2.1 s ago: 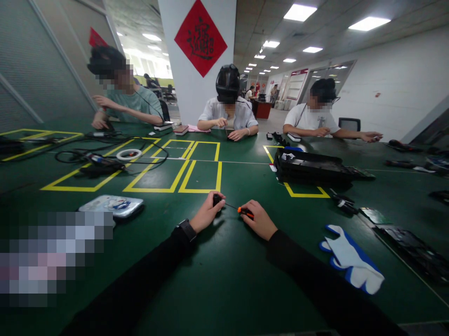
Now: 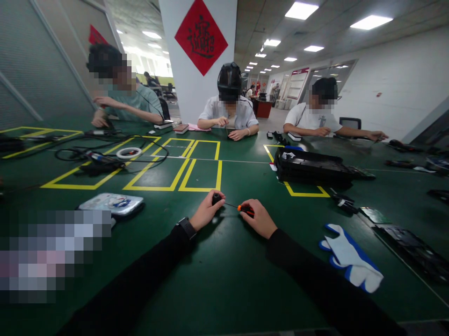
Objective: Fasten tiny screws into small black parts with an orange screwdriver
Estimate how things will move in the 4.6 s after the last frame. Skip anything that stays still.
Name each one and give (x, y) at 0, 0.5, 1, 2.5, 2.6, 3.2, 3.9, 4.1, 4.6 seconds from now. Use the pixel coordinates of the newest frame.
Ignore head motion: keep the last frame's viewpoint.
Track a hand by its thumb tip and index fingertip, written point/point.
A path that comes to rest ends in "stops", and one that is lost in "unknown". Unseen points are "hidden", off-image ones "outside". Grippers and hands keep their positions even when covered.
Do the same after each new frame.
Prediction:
right hand: (243, 212)/(242, 208) (243, 212)/(243, 208) (245, 208)/(242, 210) (245, 207)/(243, 208) (245, 207)/(243, 208) (245, 205)/(242, 207) stops

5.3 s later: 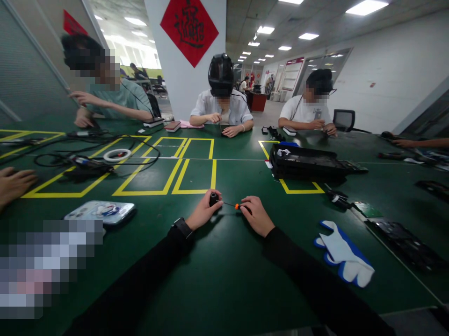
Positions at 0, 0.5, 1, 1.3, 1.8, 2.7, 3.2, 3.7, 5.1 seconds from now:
right hand: (243, 208)/(239, 207) (240, 213)/(238, 210) (242, 216)/(242, 212) (243, 214)/(241, 210) (249, 203)/(245, 205) (249, 207)/(249, 204) (247, 212)/(246, 207) (249, 205)/(245, 205) (243, 212)/(239, 209)

